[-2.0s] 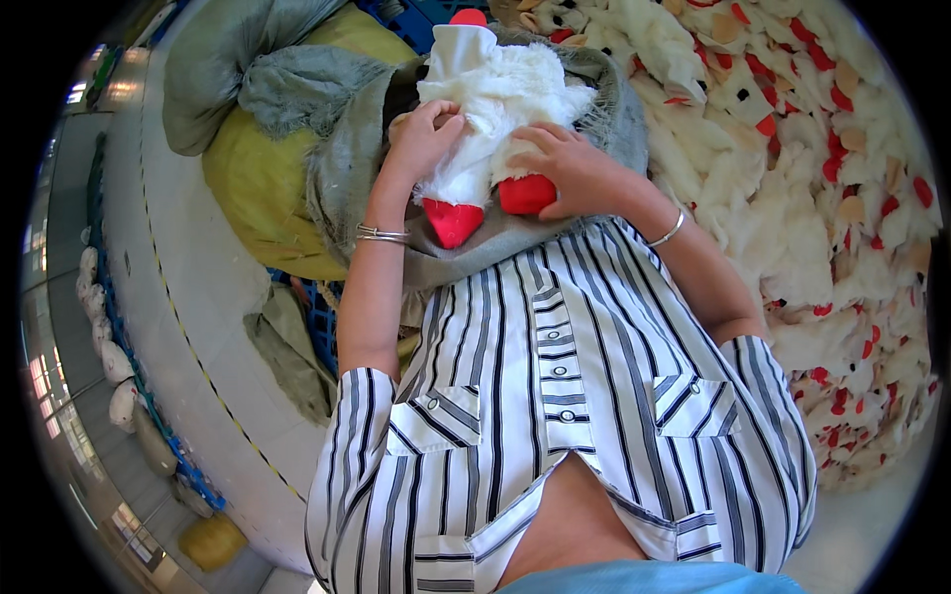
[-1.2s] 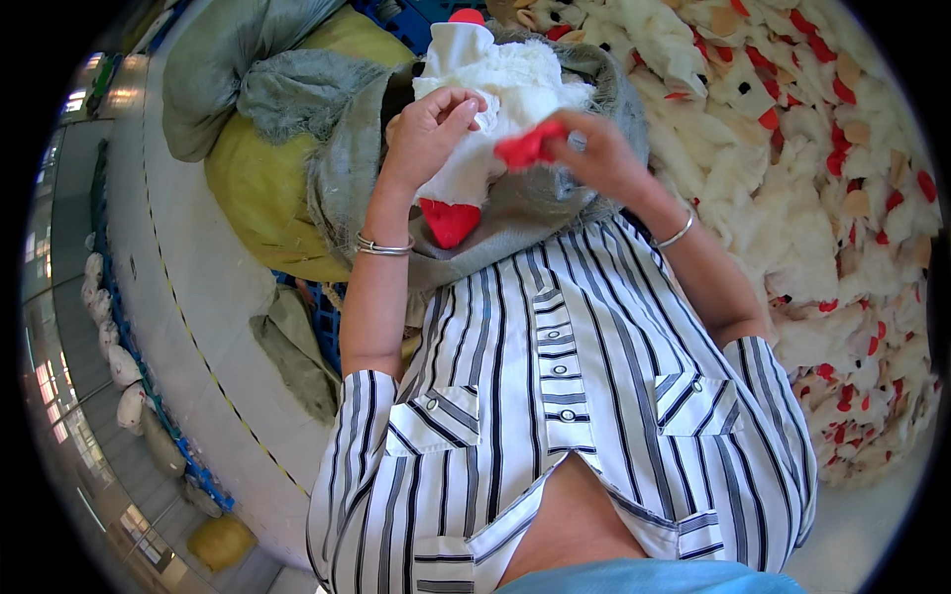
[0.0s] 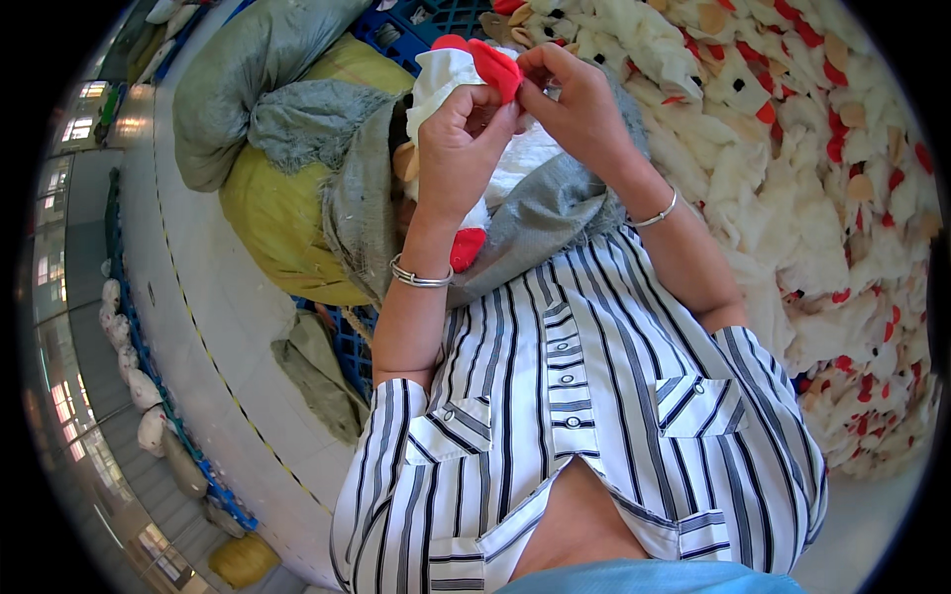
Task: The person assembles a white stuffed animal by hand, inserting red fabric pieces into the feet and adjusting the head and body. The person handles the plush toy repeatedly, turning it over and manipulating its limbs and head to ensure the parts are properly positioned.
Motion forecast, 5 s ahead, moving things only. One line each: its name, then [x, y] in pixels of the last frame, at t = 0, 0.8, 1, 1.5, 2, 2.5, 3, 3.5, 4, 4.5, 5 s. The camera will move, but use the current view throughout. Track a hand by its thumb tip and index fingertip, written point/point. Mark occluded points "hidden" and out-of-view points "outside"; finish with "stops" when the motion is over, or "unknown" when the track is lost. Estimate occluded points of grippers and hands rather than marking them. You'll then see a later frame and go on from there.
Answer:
white plush lamb skin with red feet: [498, 148] [499, 150] [479, 135] [486, 137] [488, 130] [492, 133] [482, 120] [490, 136] [489, 144] [498, 139] [488, 143]
left hand: [514, 105]/[510, 97] [489, 100]/[495, 85] [420, 80]/[435, 76] [446, 200]/[431, 191] [384, 175]/[384, 169] [422, 200]/[416, 184] [407, 142]/[417, 117] [432, 122]/[448, 102] [459, 126]/[471, 120] [418, 120]/[432, 116] [435, 117]/[439, 108]
right hand: [517, 86]/[519, 73] [516, 73]/[503, 43] [536, 75]/[541, 64] [569, 117]/[571, 100] [522, 215]/[519, 206] [529, 210]/[529, 195] [515, 171]/[514, 154] [524, 89]/[522, 79] [475, 129]/[474, 106] [545, 74]/[562, 74] [508, 122]/[512, 106]

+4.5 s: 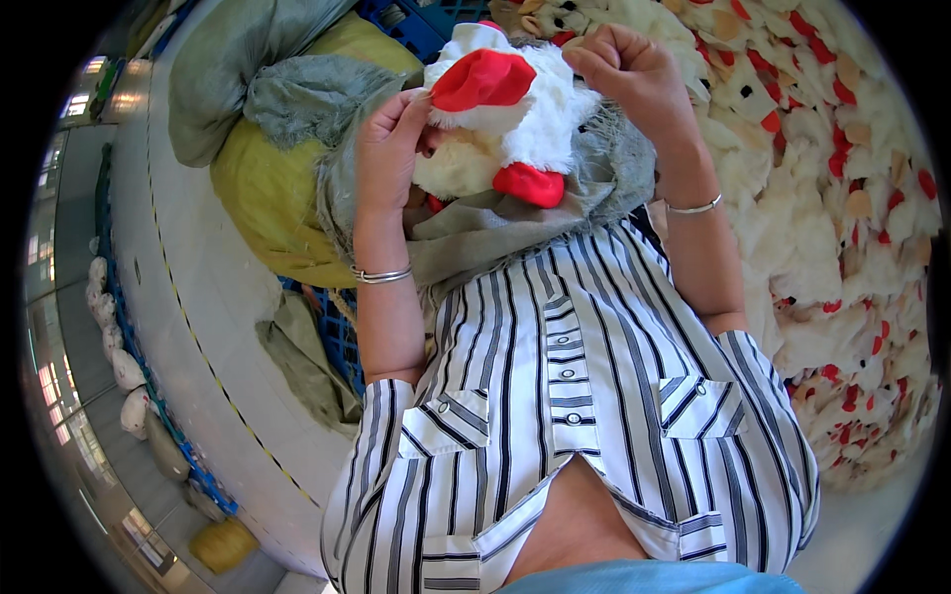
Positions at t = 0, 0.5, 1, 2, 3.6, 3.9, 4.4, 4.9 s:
white plush lamb skin with red feet: [508, 122] [499, 125] [496, 133] [496, 104] [509, 155] [499, 129] [485, 210] hidden
left hand: [426, 96]/[441, 93] [445, 94]/[449, 85] [491, 96]/[492, 95] [427, 92]/[428, 73] [476, 179]/[484, 160] [398, 142]/[416, 135] [570, 285]/[577, 266] [500, 167]/[480, 138]
right hand: [566, 59]/[581, 61] [523, 104]/[528, 89] [500, 113]/[518, 111] [523, 164]/[522, 139] [559, 164]/[548, 156] [605, 87]/[586, 106] [500, 201]/[505, 188] [573, 25]/[558, 31]

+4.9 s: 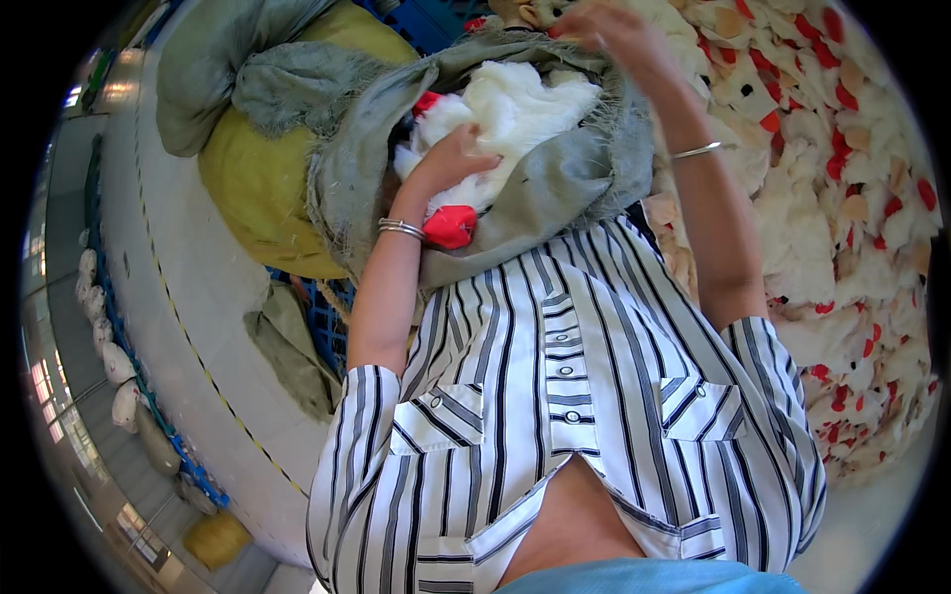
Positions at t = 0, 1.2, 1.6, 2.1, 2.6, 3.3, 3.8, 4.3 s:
white plush lamb skin with red feet: [490, 131] [480, 83] [503, 92] [471, 175] [413, 50] [429, 127] [464, 129] [471, 143]
left hand: [496, 159]/[476, 129] [404, 80]/[402, 54] [438, 115]/[440, 70] [434, 103]/[447, 77] [120, 56]/[166, 26] [224, 140]/[237, 171] [326, 121]/[314, 122] [431, 79]/[446, 81]
right hand: [579, 17]/[563, 22] [493, 171]/[476, 111] [546, 101]/[538, 55] [552, 178]/[517, 147] unknown

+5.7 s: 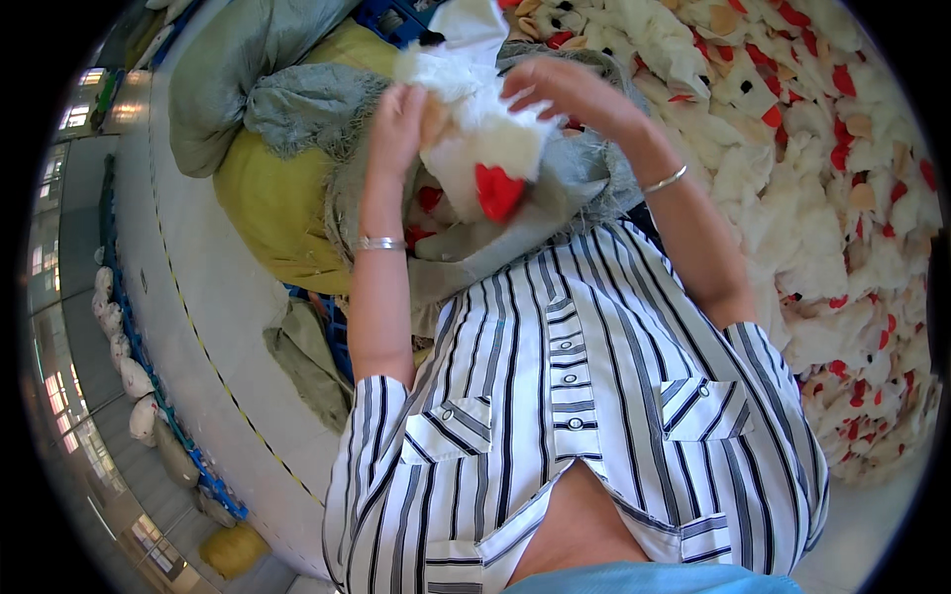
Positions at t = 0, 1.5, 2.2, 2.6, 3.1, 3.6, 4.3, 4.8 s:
white plush lamb skin with red feet: [475, 111] [440, 94] hidden hidden hidden hidden hidden hidden
white plush lamb skin with red feet: hidden hidden [508, 119] [502, 121] [421, 109] [524, 125] [508, 121] [476, 60]
grey woven sack: [520, 223] [520, 223] [520, 223] [520, 223] [530, 198] [555, 190] [499, 218] [349, 173]
left hand: [421, 88]/[425, 84] [85, 183]/[83, 151] [435, 60]/[430, 51] [473, 156]/[466, 155] [313, 56]/[335, 35] [520, 95]/[527, 89] [422, 198]/[407, 202] [166, 199]/[180, 179]

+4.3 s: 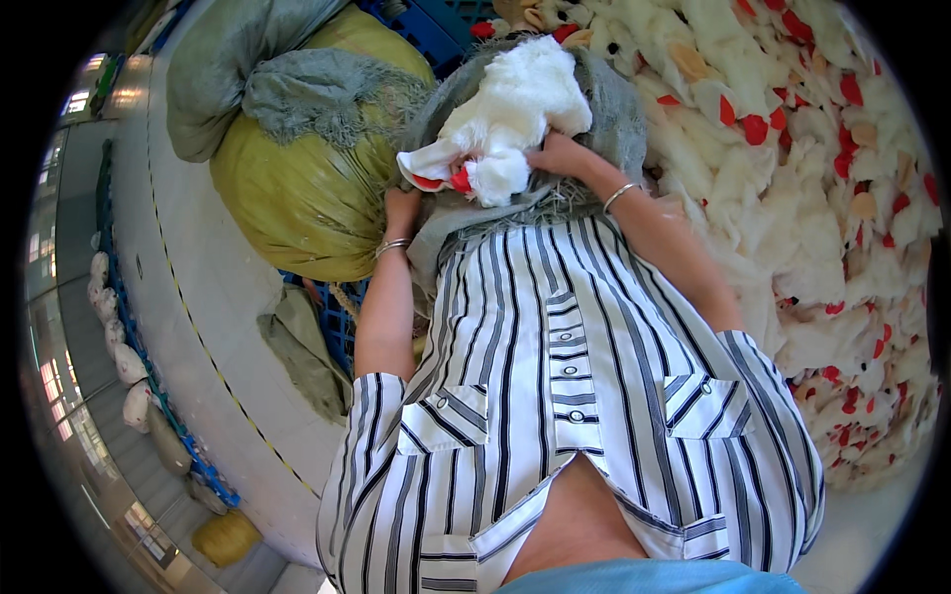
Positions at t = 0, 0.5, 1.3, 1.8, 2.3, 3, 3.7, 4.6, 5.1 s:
white plush lamb skin with red feet: [513, 111] [485, 48] [461, 47] [510, 80] [568, 80] [525, 191] [569, 137] [596, 158] [593, 104]
white plush lamb skin with red feet: hidden hidden [345, 52] [345, 52] [390, 38] outside [528, 250] [487, 266] [515, 255]
grey woven sack: [498, 208] [350, 155] [388, 130] [410, 143] [419, 140] [419, 140] [399, 110] [367, 134] [374, 123]
left hand: [421, 183]/[406, 187] [165, 176]/[180, 156] [175, 159]/[169, 172] [427, 86]/[426, 71] [418, 101]/[385, 49] [424, 136]/[426, 81] [426, 128]/[402, 95] [565, 206]/[570, 184] [461, 138]/[437, 114]
right hand: [527, 158]/[528, 130] [532, 62]/[521, 56] [491, 49]/[501, 51] [530, 114]/[541, 115] [624, 98]/[615, 82] [567, 226]/[549, 219] [519, 229]/[519, 199] [502, 111]/[502, 79] [535, 195]/[548, 189]

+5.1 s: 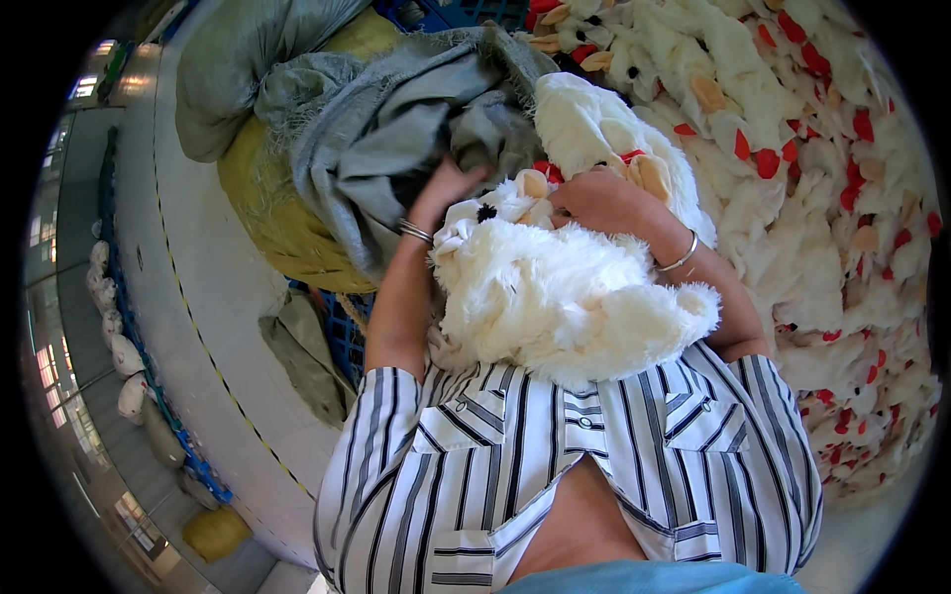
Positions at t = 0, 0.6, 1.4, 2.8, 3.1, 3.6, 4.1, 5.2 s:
white plush lamb skin with red feet: [557, 290] [525, 296] [552, 299] [638, 145] [561, 119] [710, 33] [689, 87] [696, 27]
grey woven sack: [401, 141] [315, 214] [293, 373] [347, 317] stops
left hand: [484, 159]/[460, 134] [155, 410]/[157, 409] [253, 404]/[257, 404] [435, 122]/[466, 109] [411, 26]/[463, 16] [501, 46]/[508, 27] [548, 241]/[571, 193] outside
right hand: [557, 221]/[569, 215] [566, 215]/[572, 210] [584, 216]/[572, 204] [584, 192]/[571, 160] [606, 131]/[595, 100] [678, 17]/[656, 6] [695, 24]/[670, 15] [573, 3]/[546, 7]

